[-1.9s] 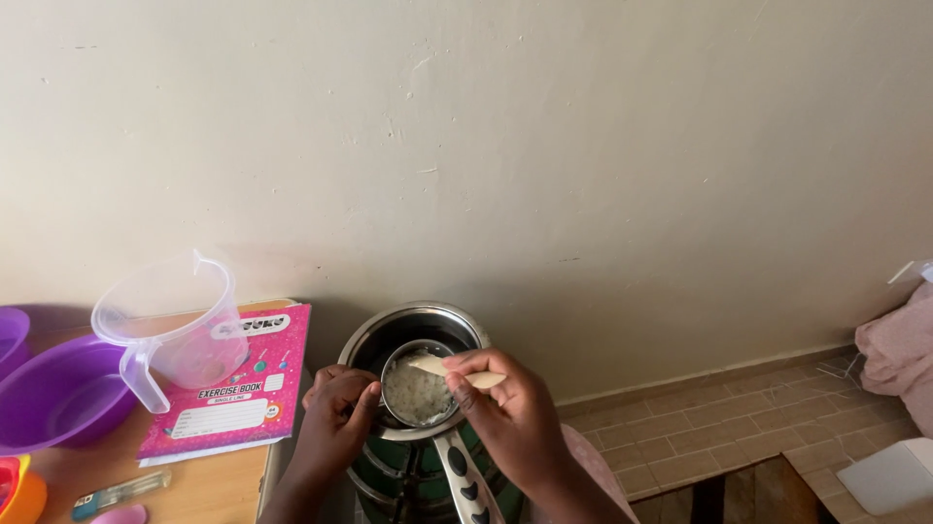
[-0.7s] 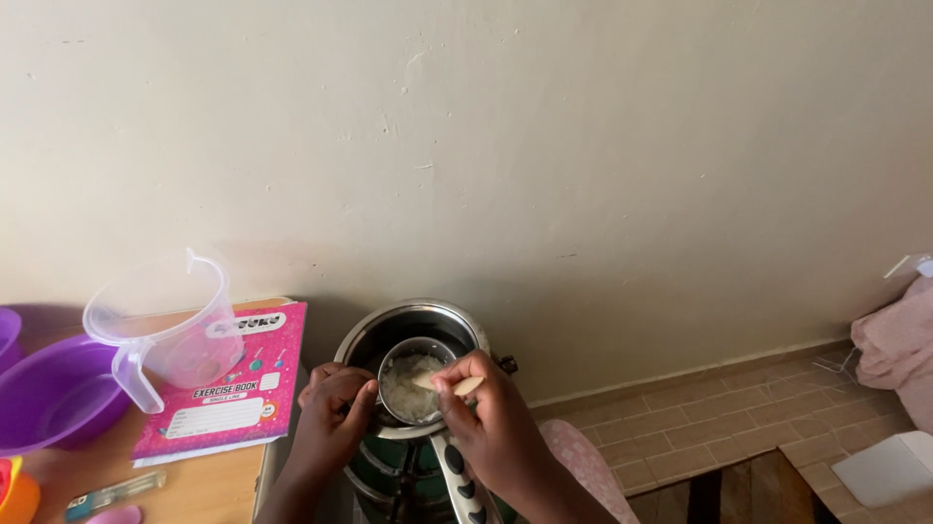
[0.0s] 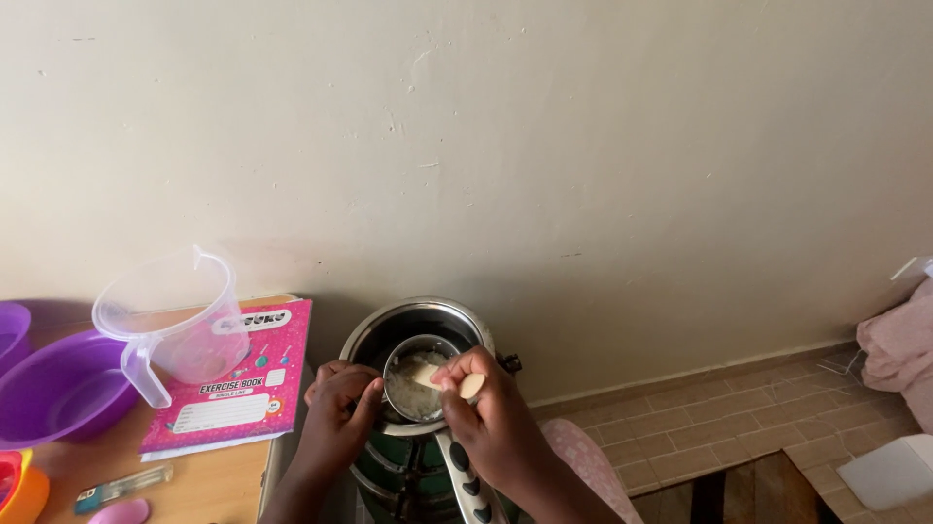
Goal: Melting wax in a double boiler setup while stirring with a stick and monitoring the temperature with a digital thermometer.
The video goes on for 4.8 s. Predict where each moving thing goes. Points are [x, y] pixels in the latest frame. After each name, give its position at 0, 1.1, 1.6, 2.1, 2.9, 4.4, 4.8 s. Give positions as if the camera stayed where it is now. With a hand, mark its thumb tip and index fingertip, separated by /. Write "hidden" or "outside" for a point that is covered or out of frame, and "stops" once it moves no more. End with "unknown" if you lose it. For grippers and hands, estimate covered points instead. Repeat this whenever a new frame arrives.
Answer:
flat wooden stirring stick: [446, 380] [456, 377] [446, 402] [452, 382] [443, 396] [474, 378] [486, 380]
right hand: [445, 383]/[443, 381] [466, 385]/[453, 371] [448, 404]/[432, 394] [460, 388]/[438, 378] [463, 407]/[426, 389] [480, 368]/[469, 367] [509, 366]/[487, 369]

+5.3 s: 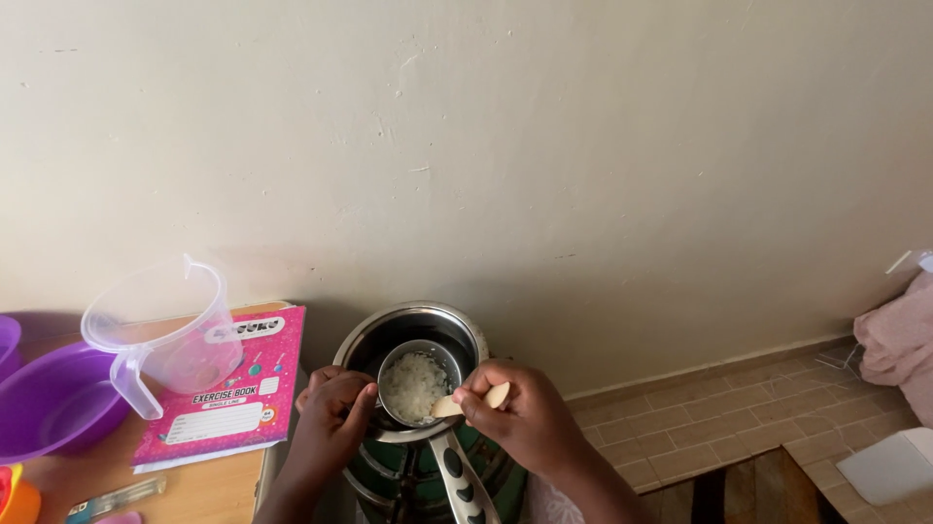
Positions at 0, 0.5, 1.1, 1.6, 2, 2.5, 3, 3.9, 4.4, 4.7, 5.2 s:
flat wooden stirring stick: [469, 402] [460, 394] [476, 367] [455, 379] [479, 378] [481, 379] [478, 381] [472, 376] [478, 382] [492, 381] [511, 385]
small metal cup of wax: [418, 383] [417, 385] [419, 384] [420, 381] [415, 383] [408, 367] [405, 365] [402, 355] [405, 362] [405, 365] [408, 372]
left hand: [376, 387]/[381, 404] [374, 387]/[379, 406] [377, 392]/[380, 402] [374, 392]/[380, 407] [366, 384]/[368, 417] [358, 379]/[368, 402] [352, 378]/[360, 401] [364, 385]/[363, 363] [360, 385]/[360, 366] [361, 387]/[360, 368] [364, 391]/[361, 371]
right hand: [458, 395]/[475, 414] [456, 375]/[451, 393] [503, 364]/[487, 348] [458, 385]/[458, 383] [493, 377]/[491, 375] [497, 379]/[492, 378] [493, 384]/[489, 383] [490, 385]/[480, 381] [510, 383]/[497, 378] [534, 381]/[521, 377] [562, 378]/[549, 376]

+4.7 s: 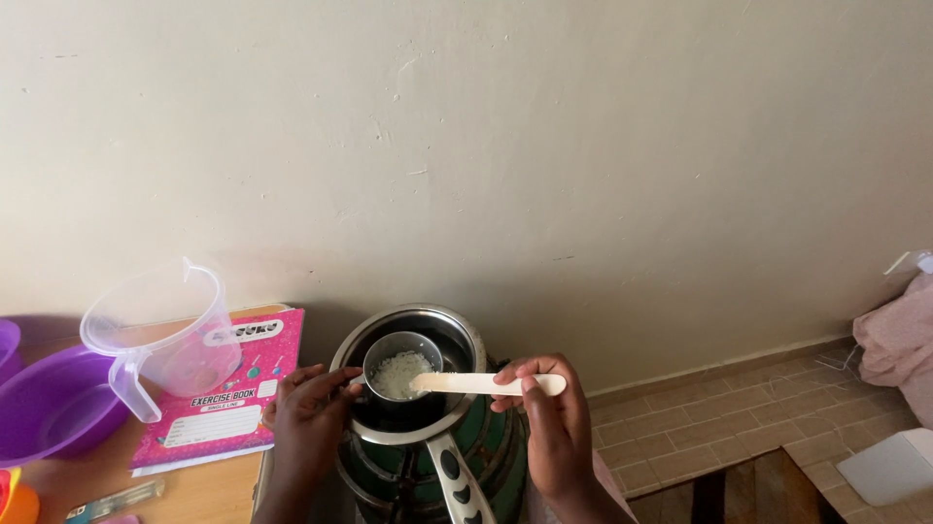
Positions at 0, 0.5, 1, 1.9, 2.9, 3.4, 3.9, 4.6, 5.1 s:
flat wooden stirring stick: [488, 383] [508, 386] [519, 375] [467, 356] [451, 372] [441, 385] [431, 386] [432, 361] [434, 358]
right hand: [530, 382]/[517, 379] [558, 379]/[545, 377] [577, 357]/[561, 362] [482, 342]/[463, 321] [455, 363]/[453, 363] [443, 373]/[449, 382] [452, 380]/[440, 378] [456, 377]/[443, 358] [457, 373]/[446, 359]

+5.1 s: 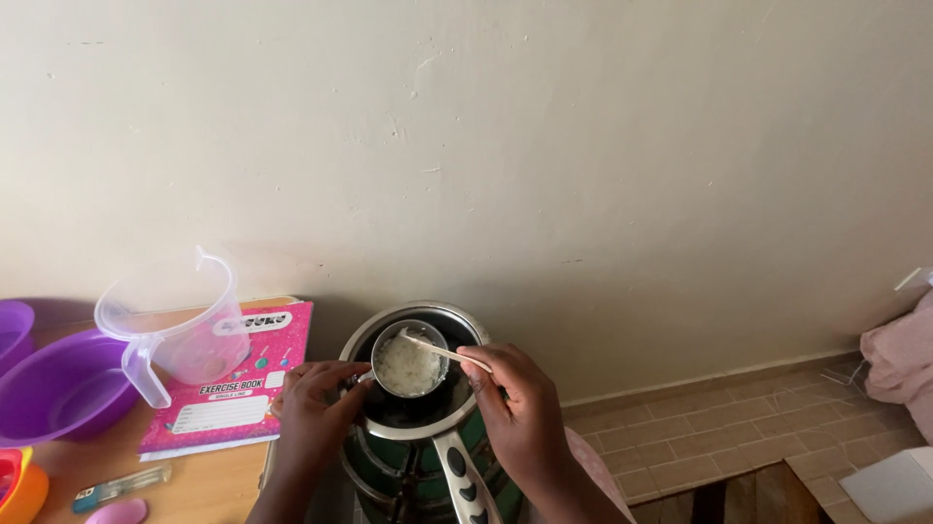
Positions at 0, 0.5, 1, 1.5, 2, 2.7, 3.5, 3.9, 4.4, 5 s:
flat wooden stirring stick: [446, 352] [448, 361] [433, 361] [454, 358] [456, 376] [445, 380] [438, 379] [443, 379] [451, 374] [431, 367]
right hand: [469, 368]/[458, 354] [462, 380]/[452, 361] [454, 386]/[439, 367] [464, 373]/[454, 345] [468, 382]/[455, 366] [471, 384]/[454, 366] [460, 387]/[443, 370] [470, 384]/[457, 366] [469, 394]/[456, 371] [459, 411]/[435, 380]

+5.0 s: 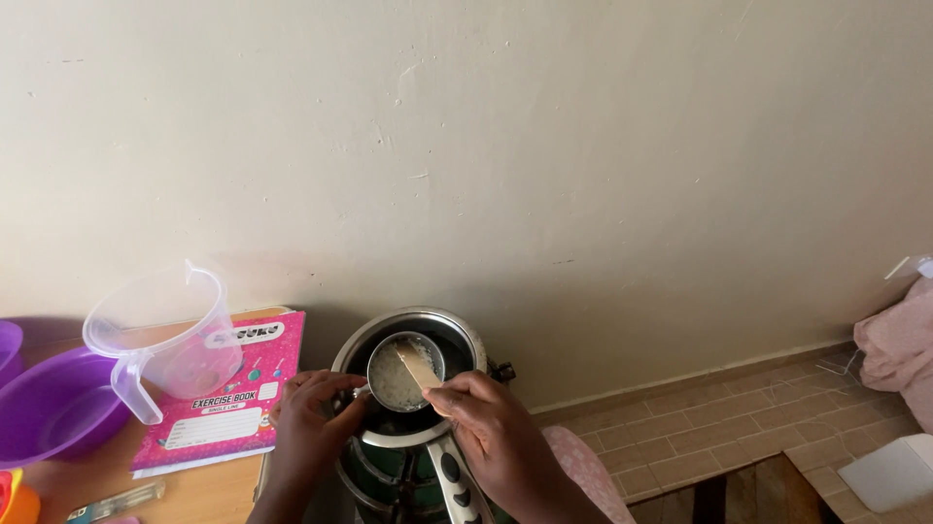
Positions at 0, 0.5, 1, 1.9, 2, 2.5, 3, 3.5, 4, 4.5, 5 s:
flat wooden stirring stick: [421, 374] [421, 385] [440, 382] [434, 396] [440, 390] [441, 394] [443, 381] [446, 380] [455, 382] [467, 403] [491, 429]
right hand: [451, 416]/[425, 387] [456, 417]/[428, 393] [457, 396]/[447, 378] [453, 404]/[441, 393] [459, 399]/[449, 382] [466, 397]/[457, 385] [468, 391]/[458, 375] [469, 390]/[458, 373] [475, 390]/[463, 374] [493, 416]/[477, 396] [504, 445]/[489, 420]

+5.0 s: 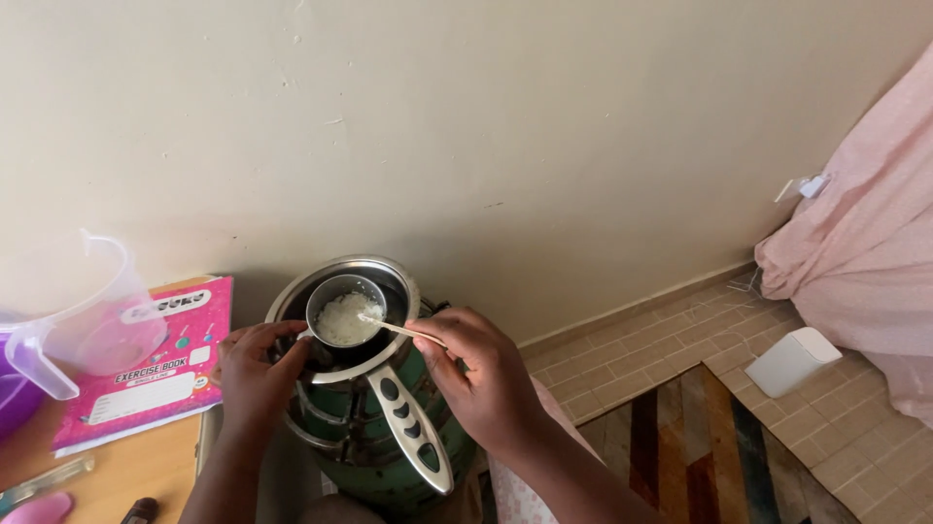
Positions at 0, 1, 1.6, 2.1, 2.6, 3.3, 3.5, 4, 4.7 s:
flat wooden stirring stick: [408, 332] [360, 313] [372, 308] [362, 288] [364, 296] [348, 314] [350, 314] stops
right hand: [422, 345]/[406, 325] [379, 299]/[371, 308] [389, 302]/[379, 301] [372, 299]/[365, 282] [380, 304]/[373, 291] [375, 317]/[363, 305] [378, 313]/[367, 307] stops

